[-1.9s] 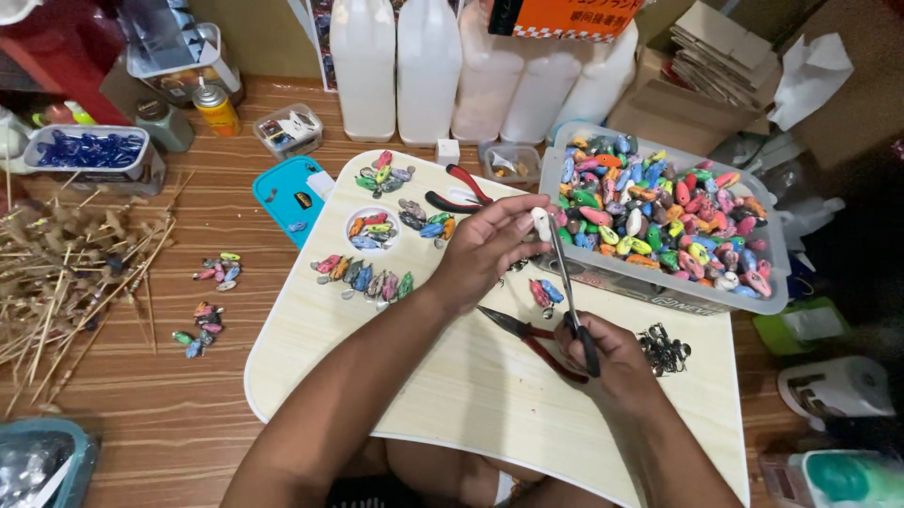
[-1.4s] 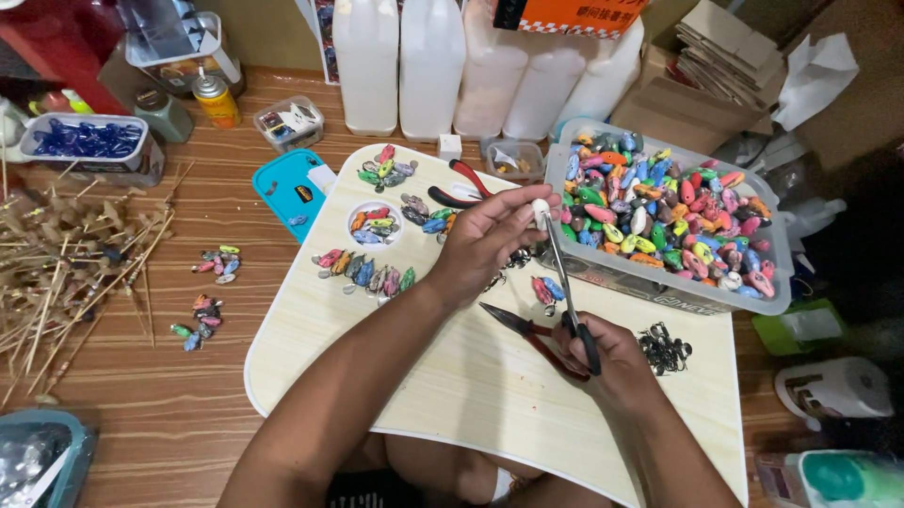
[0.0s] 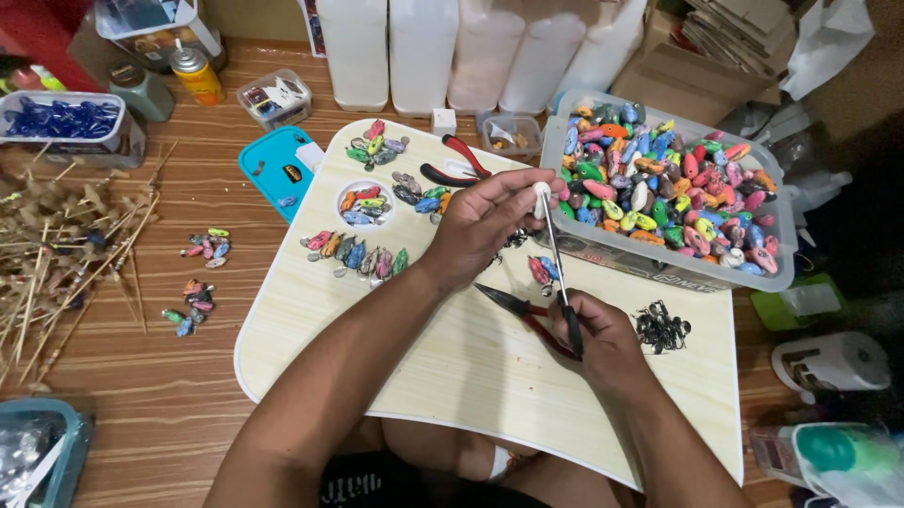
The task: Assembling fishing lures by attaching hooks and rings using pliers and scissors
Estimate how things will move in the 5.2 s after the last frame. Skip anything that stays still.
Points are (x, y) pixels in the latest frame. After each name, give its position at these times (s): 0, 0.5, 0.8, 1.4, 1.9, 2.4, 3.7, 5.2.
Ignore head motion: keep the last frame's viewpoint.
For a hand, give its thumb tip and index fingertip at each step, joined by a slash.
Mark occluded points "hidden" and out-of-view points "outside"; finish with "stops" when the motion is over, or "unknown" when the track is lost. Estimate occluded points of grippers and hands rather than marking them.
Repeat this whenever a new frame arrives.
white lure body: (541, 195) (540, 195) (540, 193) (539, 195) (519, 179) (537, 195) (555, 233) (548, 245)
black-handled scissors: (562, 289) (564, 289) (566, 288) (567, 289) (582, 295) (573, 300) (588, 276) (587, 285)
left hand: (529, 195)/(548, 172) (528, 195)/(546, 171) (528, 193)/(546, 170) (529, 195)/(549, 170) (511, 177)/(525, 150) (528, 197)/(546, 172) (552, 237)/(553, 211) (557, 243)/(558, 224)
right hand: (553, 320)/(562, 337) (553, 319)/(564, 335) (560, 322)/(571, 338) (564, 323)/(571, 339) (584, 331)/(575, 342) (582, 340)/(571, 348) (582, 318)/(619, 311) (578, 325)/(617, 328)

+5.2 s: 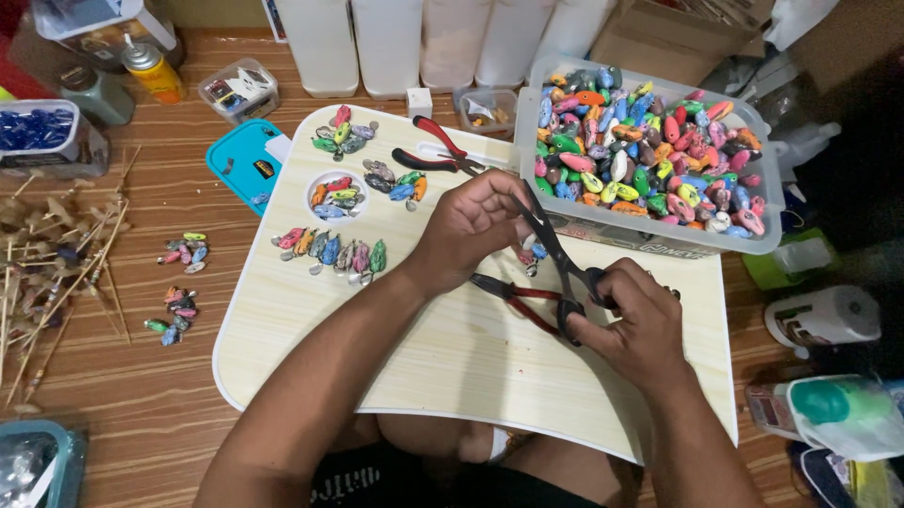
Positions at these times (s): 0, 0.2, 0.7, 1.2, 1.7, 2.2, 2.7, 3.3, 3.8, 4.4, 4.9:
white lure body: (520, 226) (525, 224) (524, 198) (519, 195) (533, 242) (533, 244) (533, 247) (536, 241) (530, 242) (534, 247) (546, 259)
black-handled scissors: (562, 264) (567, 265) (602, 241) (527, 315) (473, 323) (488, 330) stops
thin metal wire: hidden hidden hidden hidden hidden (614, 318) (614, 318) (614, 318) (614, 318) (614, 318) (614, 341)
left hand: (529, 222)/(529, 202) (525, 222)/(524, 202) (539, 217)/(527, 178) (534, 212)/(526, 175) (539, 247)/(548, 223) (547, 255)/(563, 242) (544, 253)/(565, 233) (548, 248)/(569, 228) (540, 242)/(569, 237) (569, 253)/(577, 240) (581, 277)/(590, 263)
right hand: (560, 305)/(600, 304) (565, 305)/(602, 312) (598, 294)/(622, 298) (562, 347)/(573, 338) (530, 352)/(529, 326) (677, 295)/(671, 287) (643, 310)/(653, 314) (644, 306)/(653, 301) (654, 289)/(656, 284) (585, 280)/(584, 280) (654, 350)/(642, 342)

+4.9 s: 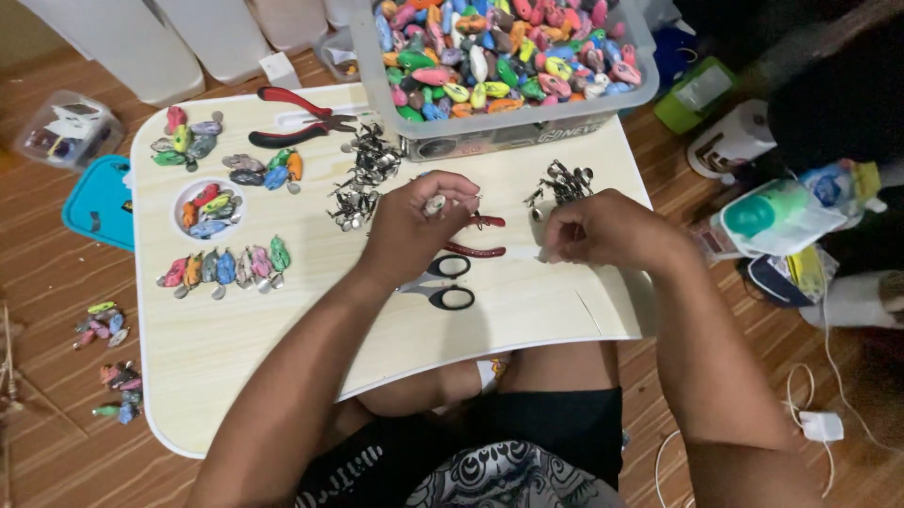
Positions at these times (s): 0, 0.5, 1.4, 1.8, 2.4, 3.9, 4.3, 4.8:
white lure body: (434, 206) (431, 209) (385, 189) (367, 189) (374, 181) hidden hidden (383, 166)
thin metal wire: (537, 257) (543, 276) (499, 150) (449, 193) (451, 192) (464, 203) (467, 190) (483, 158)
left hand: (473, 212)/(476, 195) (468, 218)/(474, 200) (427, 187)/(429, 157) (416, 182)/(418, 154) (416, 172)/(416, 149) (448, 200)/(451, 194) (455, 202)/(457, 188) (399, 168)/(398, 134)
right hand: (569, 253)/(557, 250) (531, 252)/(527, 241) (558, 109)/(544, 104) (538, 203)/(518, 202) (534, 204)/(516, 204) (470, 207)/(465, 198) (474, 192)/(469, 185) (536, 165)/(542, 158)

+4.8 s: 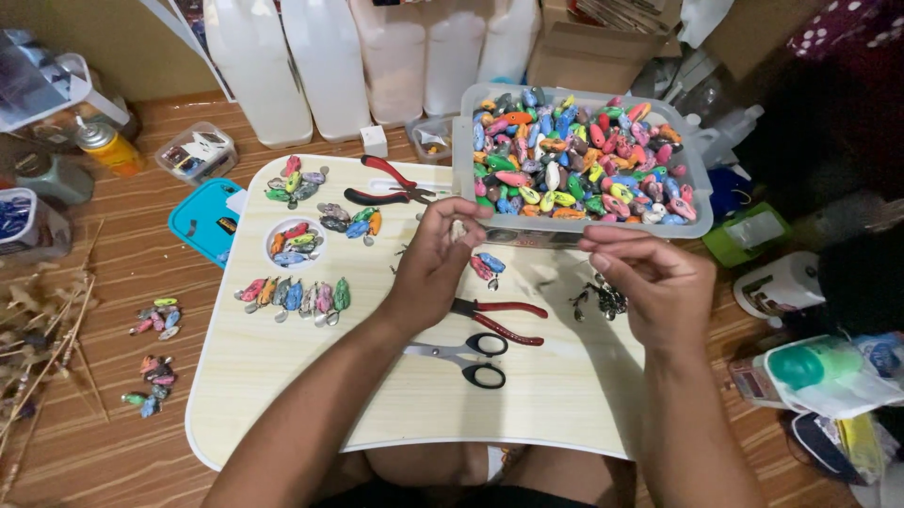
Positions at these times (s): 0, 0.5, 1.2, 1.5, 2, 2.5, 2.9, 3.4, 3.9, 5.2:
white lure body: (458, 233) (473, 226) (481, 234) (479, 233) (480, 235) (504, 259) (506, 261) (505, 262) (513, 267) (502, 266)
thin metal wire: (544, 241) (512, 236) (504, 266) (502, 266) (501, 268) (519, 280) (520, 280) (520, 281) (525, 283) hidden
left hand: (471, 236)/(476, 209) (470, 225)/(470, 205) (457, 228)/(481, 204) (453, 226)/(475, 203) (455, 228)/(478, 207) (480, 249)/(506, 233) (483, 250)/(506, 236) (483, 251)/(507, 236) (487, 257)/(510, 245) (512, 278)/(498, 252)
right hand: (593, 258)/(600, 253) (535, 251)/(533, 237) (516, 282)/(517, 269) (512, 285)/(515, 271) (510, 287)/(513, 274) (516, 284)/(523, 273) (521, 285)/(524, 275) (521, 287)/(524, 279) (528, 288)/(530, 284) (501, 294)/(500, 281)

